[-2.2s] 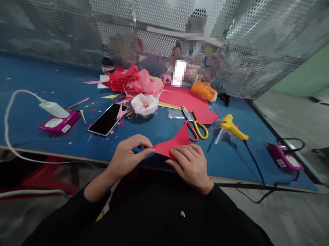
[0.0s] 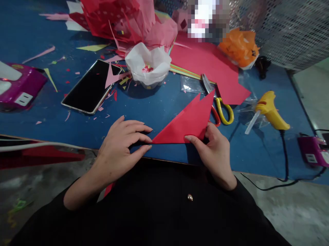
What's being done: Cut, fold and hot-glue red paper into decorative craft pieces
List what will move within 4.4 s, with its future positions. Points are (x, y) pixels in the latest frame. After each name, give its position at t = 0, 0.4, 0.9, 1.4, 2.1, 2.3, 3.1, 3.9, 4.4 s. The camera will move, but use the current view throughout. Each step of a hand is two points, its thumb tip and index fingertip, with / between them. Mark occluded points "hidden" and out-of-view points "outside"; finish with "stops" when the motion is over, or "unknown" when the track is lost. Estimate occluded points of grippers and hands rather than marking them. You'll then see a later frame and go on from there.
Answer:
left hand: (148, 142)/(151, 144) (150, 138)/(150, 143) (152, 138)/(151, 144) (152, 138)/(150, 143) (152, 139)/(151, 140) (153, 141)/(163, 135) (162, 153)/(169, 143) (156, 156)/(161, 144) (161, 155)/(167, 142)
right hand: (187, 134)/(195, 133) (188, 134)/(197, 135) (188, 133)/(196, 125) (188, 133)/(197, 124) (187, 132)/(196, 121) (187, 132)/(196, 121) (188, 132)/(196, 122) (186, 133)/(195, 122) (187, 132)/(197, 120)

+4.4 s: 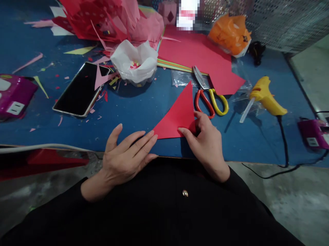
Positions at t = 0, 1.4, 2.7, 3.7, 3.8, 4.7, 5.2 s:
folded red paper: (177, 119) (177, 122) (170, 66) (209, 66) (198, 89) (201, 73) (177, 71)
red and yellow handled scissors: (208, 94) (208, 94) (208, 94) (208, 94) (208, 94) (208, 94) (201, 92)
left hand: (156, 152)/(160, 139) (154, 150)/(162, 138) (149, 53)/(151, 64) unknown
right hand: (182, 127)/(190, 114) (174, 161)/(174, 137) (207, 65)/(192, 72) (263, 54)/(249, 41) (239, 65)/(224, 55) (73, 189)/(47, 149) (209, 107)/(205, 99)

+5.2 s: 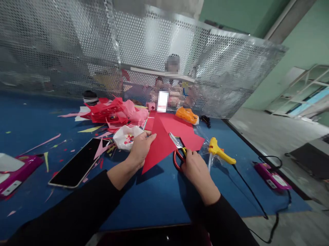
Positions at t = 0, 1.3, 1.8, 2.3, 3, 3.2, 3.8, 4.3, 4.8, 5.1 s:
folded red paper: (158, 145) (163, 141) (157, 147) (139, 137) (144, 139) (145, 140) (145, 140) (144, 140) (146, 142) (145, 143)
red and yellow handled scissors: (179, 152) (186, 144) (180, 147) (185, 154) (180, 164) (181, 164) (181, 163) (181, 163) (181, 166) (181, 166)
left hand: (160, 133)/(156, 135) (169, 144)/(166, 141) (166, 141)/(165, 140) (148, 131)/(145, 128) (153, 135)/(150, 131) (155, 135)/(152, 133) (155, 135)/(150, 132) (154, 135)/(151, 132) (156, 138)/(154, 134) (153, 133)/(152, 133)
right hand: (188, 163)/(184, 156) (175, 144)/(183, 138) (170, 150)/(176, 139) (176, 159)/(177, 145) (169, 169)/(168, 152) (169, 169)/(168, 152) (172, 169)/(168, 155) (170, 170)/(169, 155) (169, 168)/(167, 154) (169, 167)/(167, 155)

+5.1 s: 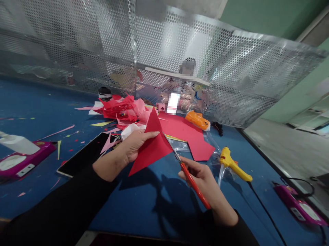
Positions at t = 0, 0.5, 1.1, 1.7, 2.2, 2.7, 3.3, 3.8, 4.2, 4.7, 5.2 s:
folded red paper: (153, 143) (153, 142) (155, 147) (155, 147) (156, 150) (157, 152) (157, 153) (158, 154) (158, 157) stops
left hand: (162, 134)/(161, 134) (161, 134)/(160, 134) (163, 138)/(163, 136) (162, 136)/(162, 135) (163, 138)/(163, 137) (165, 139)/(165, 138) (159, 133)/(160, 134) (164, 135)/(161, 136) (164, 137)/(162, 137) stops

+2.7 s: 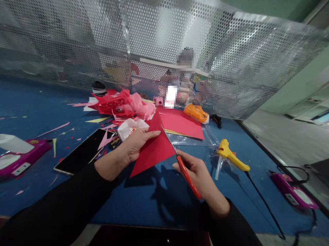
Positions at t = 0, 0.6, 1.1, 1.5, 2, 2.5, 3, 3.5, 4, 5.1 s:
folded red paper: (154, 146) (154, 147) (155, 148) (155, 151) (156, 151) (156, 151) (157, 153) (158, 155) (159, 160) (95, 126)
red and yellow handled scissors: (182, 165) (181, 165) (181, 165) (181, 165) (181, 164) (182, 165) (182, 163) (182, 163) (189, 156) (183, 164)
left hand: (162, 133)/(162, 132) (156, 127)/(156, 128) (160, 129)/(158, 130) (161, 131)/(159, 131) (162, 132)/(159, 132) (161, 131)/(159, 131) (166, 136)/(163, 138) (167, 139)/(165, 140) (167, 136)/(163, 137) (102, 111)/(101, 106)
right hand: (172, 164)/(168, 158) (171, 166)/(169, 156) (170, 166)/(171, 152) (171, 164)/(168, 155) (170, 165)/(169, 153) (171, 165)/(169, 155) (171, 164)/(170, 155) (172, 162)/(169, 154) (177, 155)/(177, 148) (156, 144)/(158, 148)

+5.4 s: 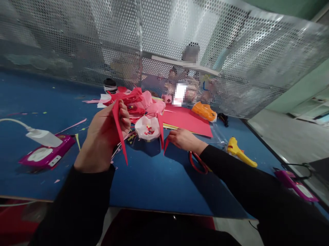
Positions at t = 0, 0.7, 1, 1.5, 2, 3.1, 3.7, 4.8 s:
folded red paper: (118, 124) (122, 125) (125, 128) (111, 124) hidden (178, 159) (184, 163) hidden
narrow red paper offcut: (166, 143) (165, 147) (165, 147) (162, 131) (164, 129) hidden hidden hidden
left hand: (119, 104)/(122, 102) (125, 108)/(128, 106) (125, 107)/(130, 106) (105, 102)/(106, 99) unknown
right hand: (169, 140)/(170, 143) (166, 143)/(166, 140) (166, 142)/(166, 139) (171, 134)/(174, 133) (156, 107)/(158, 105) (189, 159)/(186, 157) (202, 168)/(204, 169) (199, 176)/(189, 164)

